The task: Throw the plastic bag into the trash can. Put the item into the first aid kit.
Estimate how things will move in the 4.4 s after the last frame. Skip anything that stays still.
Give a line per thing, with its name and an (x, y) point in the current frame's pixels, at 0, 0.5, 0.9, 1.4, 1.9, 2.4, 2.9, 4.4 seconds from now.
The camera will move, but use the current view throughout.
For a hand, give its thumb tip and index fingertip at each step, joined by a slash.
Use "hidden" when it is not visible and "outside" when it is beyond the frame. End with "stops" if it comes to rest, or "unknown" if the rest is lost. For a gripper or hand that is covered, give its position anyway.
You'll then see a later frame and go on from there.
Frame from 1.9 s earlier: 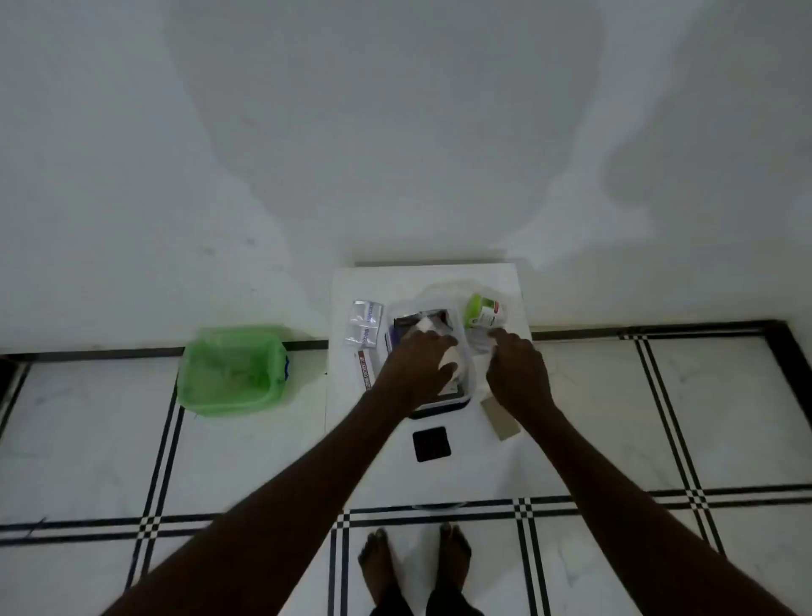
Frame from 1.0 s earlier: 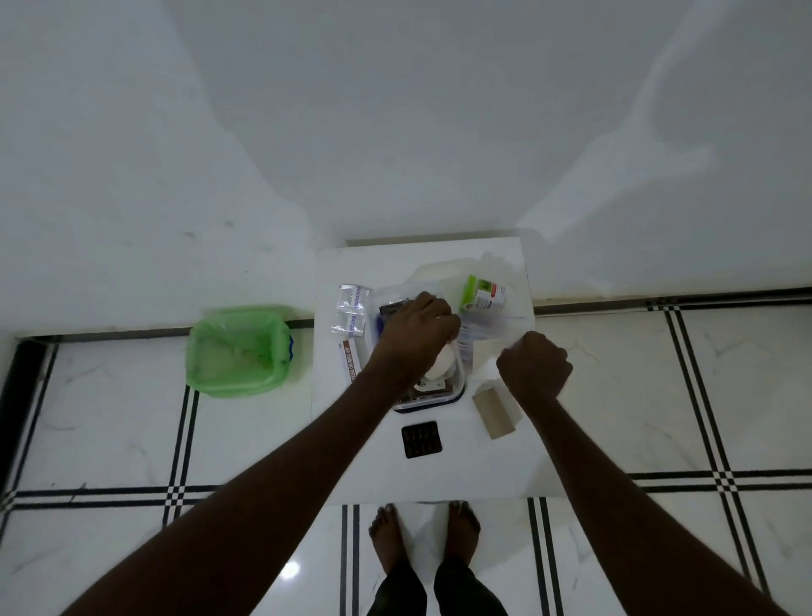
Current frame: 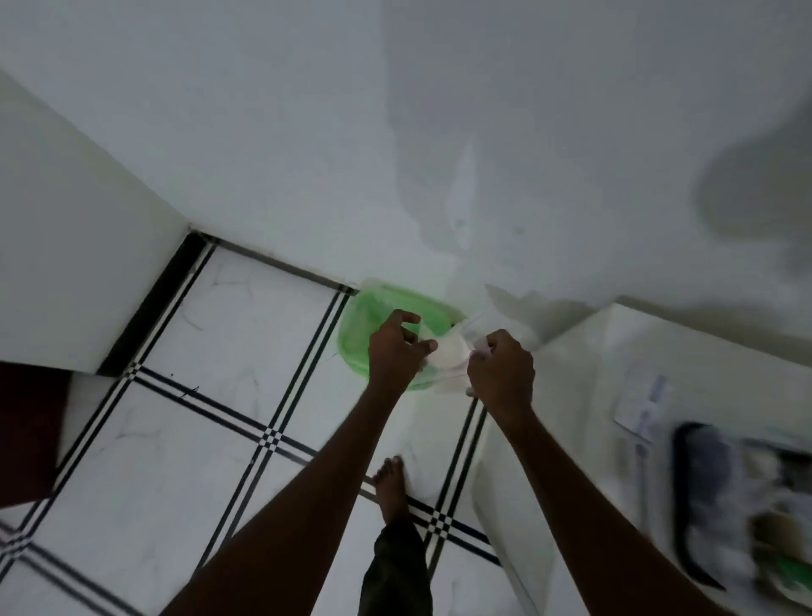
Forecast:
clear plastic bag: (454, 352) (391, 352) stops
tan bandage roll: outside outside outside outside outside outside (763, 527) (796, 554)
left hand: (434, 347)/(417, 326) (368, 352)/(358, 336) (378, 342)/(378, 343) (476, 318)/(486, 317) outside outside outside/(747, 573) (754, 473)/(760, 471)
right hand: (480, 358)/(478, 350) (393, 352)/(397, 350) (402, 348)/(404, 351) (520, 325)/(509, 326) outside outside (770, 557)/(756, 503) outside

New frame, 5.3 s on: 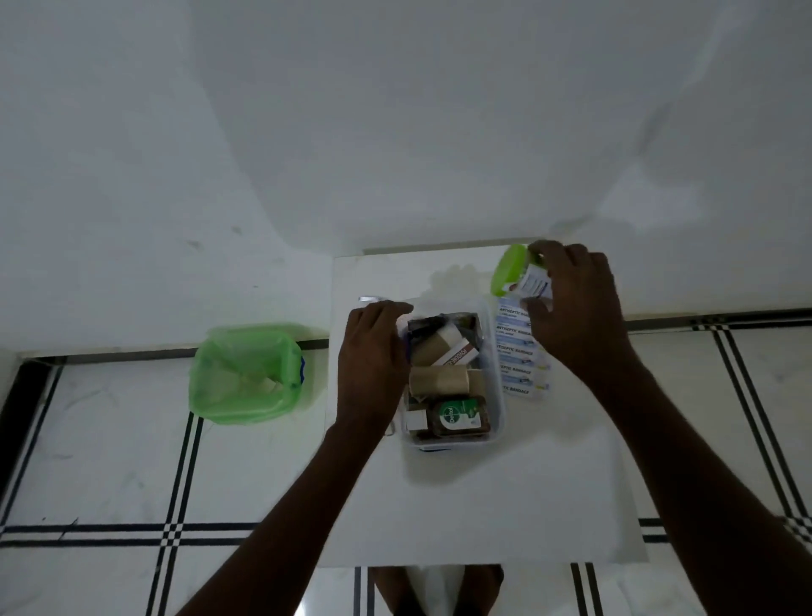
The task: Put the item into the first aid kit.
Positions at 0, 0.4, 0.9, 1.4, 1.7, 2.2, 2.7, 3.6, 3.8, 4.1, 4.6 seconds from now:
white bottle with green cap: (521, 276) (425, 348) (420, 353) (441, 356) (433, 346) (423, 332) stops
long white and red ointment box: (372, 393) (372, 393) (346, 374) (497, 343) (481, 328) (474, 334) (475, 338) (478, 347) (478, 347) (478, 347) hidden
silver foil pill strip: (372, 301) (372, 301) (372, 301) (372, 301) (372, 301) (372, 301) (377, 317) (452, 372) (452, 372) (452, 372) hidden
strip of antiseptic bandages: (520, 349) (520, 349) (520, 349) (520, 349) (520, 349) (520, 349) (520, 349) (521, 332) (522, 338) (527, 337) (451, 362)
left hand: (389, 332)/(407, 309) (362, 378)/(358, 356) (360, 386)/(331, 357) (435, 351)/(433, 321) (405, 345)/(414, 324) (410, 337)/(415, 317) (383, 340)/(359, 307) (437, 367)/(418, 321) (413, 351)/(383, 318) (410, 338)/(393, 316) (384, 336)/(375, 318)
right hand: (529, 304)/(539, 252) (439, 363)/(427, 312) (444, 339)/(439, 315) (492, 321)/(500, 308) (474, 334)/(499, 303) (465, 366)/(479, 308) (436, 347)/(449, 304) (516, 355)/(563, 342) (517, 351)/(563, 343) (536, 333)/(546, 335) (469, 357)/(480, 332)

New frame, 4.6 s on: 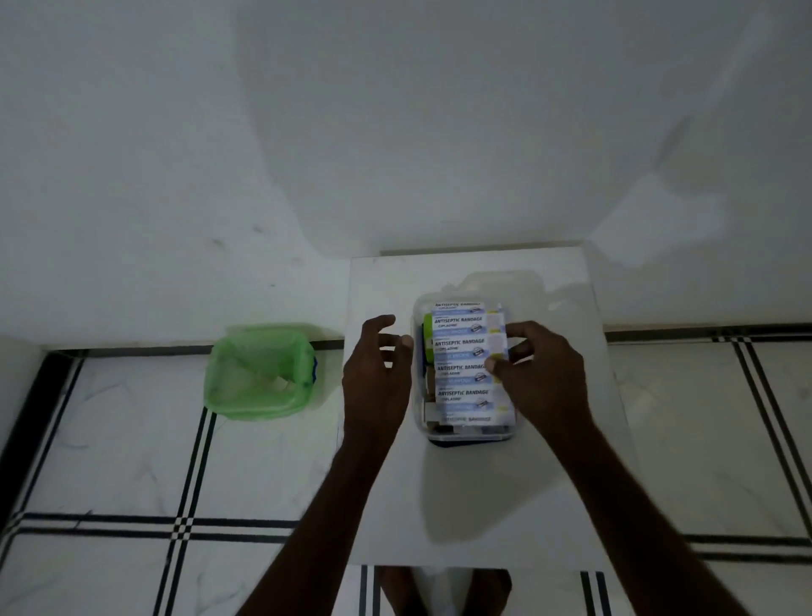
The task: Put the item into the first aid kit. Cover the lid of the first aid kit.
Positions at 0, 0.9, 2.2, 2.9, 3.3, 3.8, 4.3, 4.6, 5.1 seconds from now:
dark lid with first aid label: hidden (528, 394) (460, 353) stops
left hand: (402, 336)/(394, 317) (409, 354)/(415, 340) (424, 356)/(421, 339) (440, 389)/(423, 376) (438, 394)/(420, 378) (412, 278)/(433, 307) (414, 273)/(432, 279) (416, 288)/(410, 279) (432, 327)/(408, 290)
right hand: (487, 359)/(498, 334) (540, 369)/(547, 373) (490, 352)/(513, 335) (511, 379)/(521, 383) (504, 386)/(520, 388) (493, 271)/(480, 304) (495, 272)/(483, 304) (509, 286)/(505, 297) (498, 327)/(498, 342)

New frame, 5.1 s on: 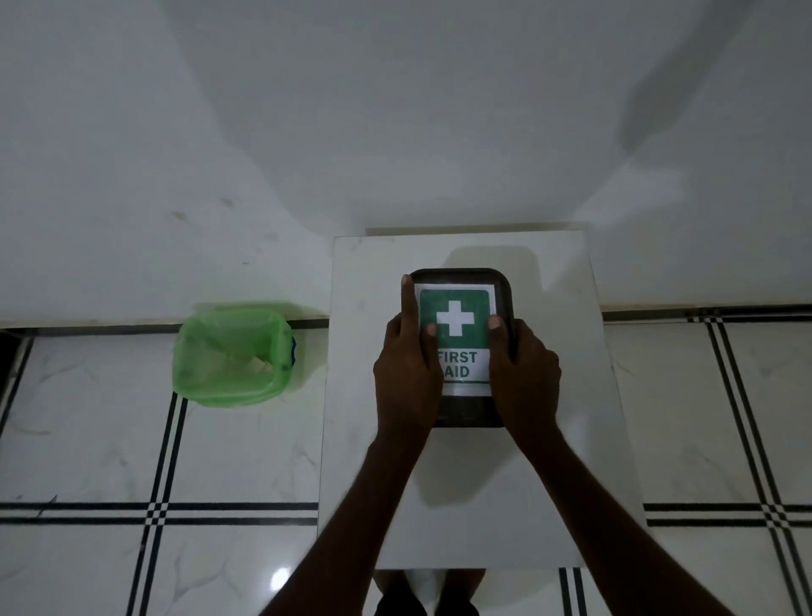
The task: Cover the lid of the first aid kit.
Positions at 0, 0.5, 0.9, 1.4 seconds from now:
left hand: (426, 321)/(399, 279) (453, 310)/(430, 261) (449, 299)/(426, 251) (443, 317)/(408, 274)
right hand: (497, 321)/(495, 336) (470, 308)/(478, 257) (478, 299)/(502, 249) (503, 321)/(505, 310)

